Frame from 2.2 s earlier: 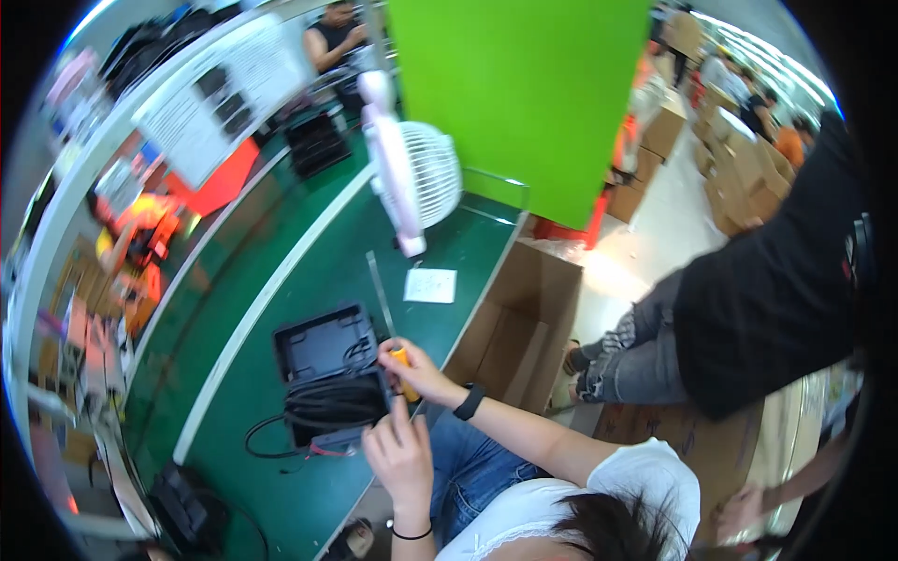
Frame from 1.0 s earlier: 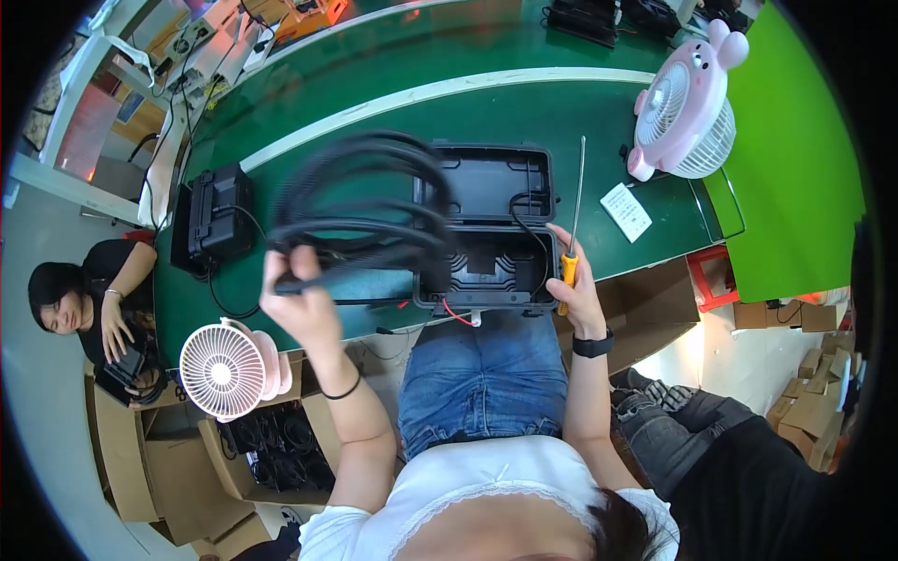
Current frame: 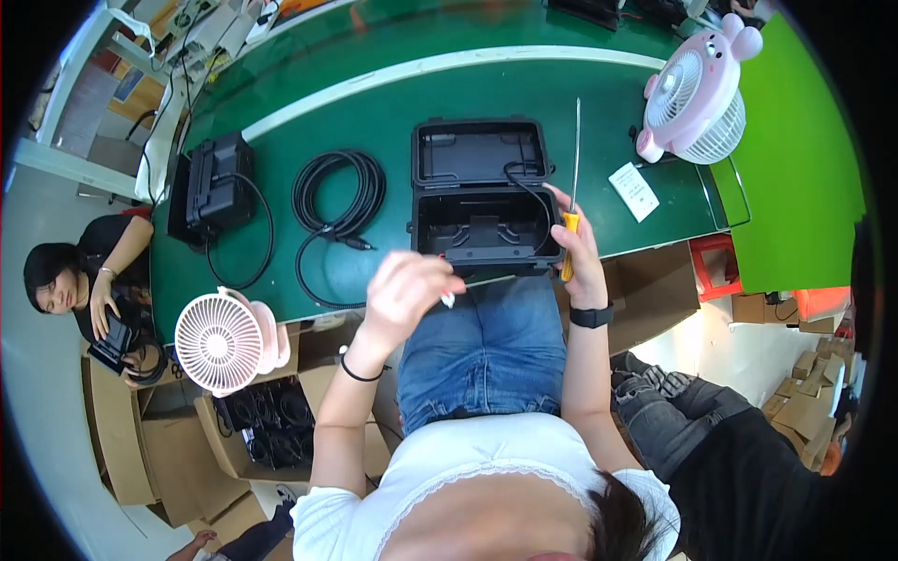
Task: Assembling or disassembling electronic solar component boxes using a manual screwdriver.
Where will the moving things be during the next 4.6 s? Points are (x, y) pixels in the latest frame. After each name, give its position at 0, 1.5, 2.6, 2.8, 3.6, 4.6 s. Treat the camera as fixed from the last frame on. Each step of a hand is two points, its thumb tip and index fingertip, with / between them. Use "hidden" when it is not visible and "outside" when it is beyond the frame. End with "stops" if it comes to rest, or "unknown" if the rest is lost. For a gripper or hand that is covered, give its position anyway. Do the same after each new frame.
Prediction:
yellow-handled screwdriver: (572, 213) (564, 223) (566, 224) (565, 225) (551, 231) (538, 224)
black solar panel box: (481, 201) (474, 209) (474, 211) (475, 212) (447, 207) (434, 207)
left hand: (447, 277)/(444, 272) (506, 270)/(519, 252) (457, 300)/(432, 277) (448, 286)/(426, 272) (384, 172)/(341, 132) (422, 276)/(389, 230)
right hand: (550, 231)/(549, 192) (541, 254)/(536, 205) (545, 251)/(539, 204) (544, 253)/(539, 206) (516, 287)/(530, 205) (497, 239)/(513, 213)

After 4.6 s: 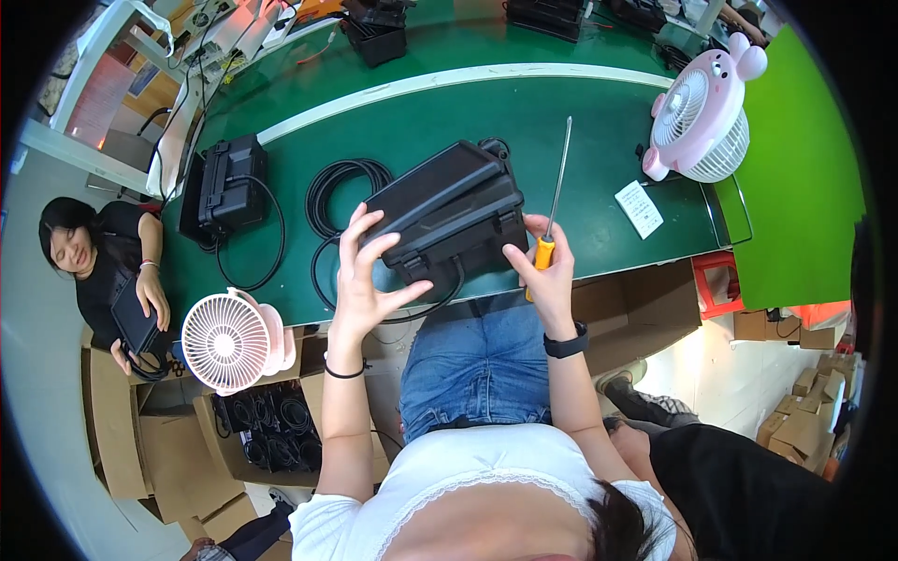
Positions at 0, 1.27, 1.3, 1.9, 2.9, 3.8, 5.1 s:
yellow-handled screwdriver: (547, 236) (542, 208) (541, 206) (545, 202) (563, 203) (530, 271) (509, 277)
black solar panel box: (446, 215) (452, 207) (450, 207) (452, 201) (466, 199) (446, 170) (456, 157)
left hand: (431, 283)/(401, 236) (422, 269)/(413, 236) (421, 264)/(413, 231) (430, 249)/(409, 226) (439, 235)/(383, 194) (421, 181)/(370, 137) (430, 192)/(379, 142)
right hand: (507, 248)/(524, 223) (510, 215)/(510, 206) (510, 214)/(511, 204) (510, 212)/(521, 185) (528, 217)/(545, 194) (536, 283)/(531, 268) (515, 287)/(496, 280)

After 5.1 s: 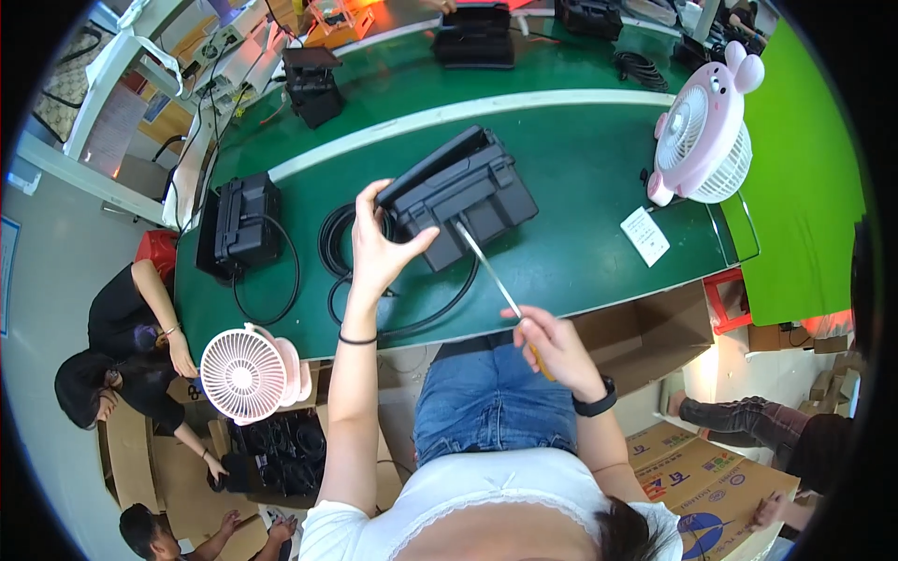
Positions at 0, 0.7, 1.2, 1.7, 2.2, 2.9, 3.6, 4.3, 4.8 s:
yellow-handled screwdriver: (516, 311) (500, 305) (505, 316) (559, 245) (576, 250) (573, 237) (552, 238) (551, 247) (552, 250)
black solar panel box: (460, 196) (460, 196) (465, 198) (479, 224) (458, 243) (451, 255) (310, 180) (238, 204) (235, 197)
coiled black cable: (337, 240) (337, 240) (337, 240) (337, 240) (337, 240) (337, 240) (262, 245) (238, 279) (230, 276)
left hand: (437, 232)/(386, 184) (432, 229)/(399, 168) (433, 231)/(402, 171) (456, 255)/(439, 172) (468, 278)/(483, 221) (463, 294)/(492, 279) (347, 191)/(343, 153) (254, 206)/(215, 187) (222, 192)/(197, 195)
right hand: (522, 322)/(504, 314) (504, 313)/(489, 304) (514, 309)/(488, 313) (539, 244)/(547, 244) (552, 247)/(560, 251) (539, 236)/(556, 239) (530, 246)/(536, 235) (527, 259)/(534, 248) (526, 267)/(533, 254)

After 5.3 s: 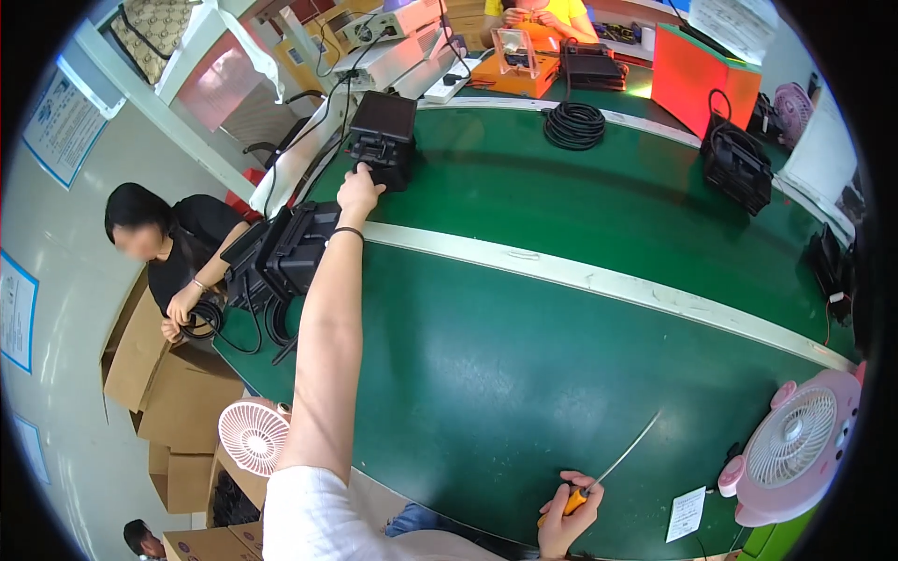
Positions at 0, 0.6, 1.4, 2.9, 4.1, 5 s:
yellow-handled screwdriver: (595, 484) (594, 468) (614, 490) (613, 510) stops
black solar panel box: (382, 140) (463, 207) (540, 424) (548, 441) (544, 437) (533, 446)
coiled black cable: hidden (450, 190) (402, 400) stops
left hand: (381, 188)/(365, 171) (465, 228)/(453, 215) outside (388, 441)/(368, 424) (479, 515)/(483, 505) (500, 498)/(516, 478)
right hand: (566, 485)/(577, 479) (573, 468)/(580, 460) (590, 488)/(604, 473) (581, 513)/(606, 498) (579, 508)/(606, 496) (573, 508)/(600, 497)

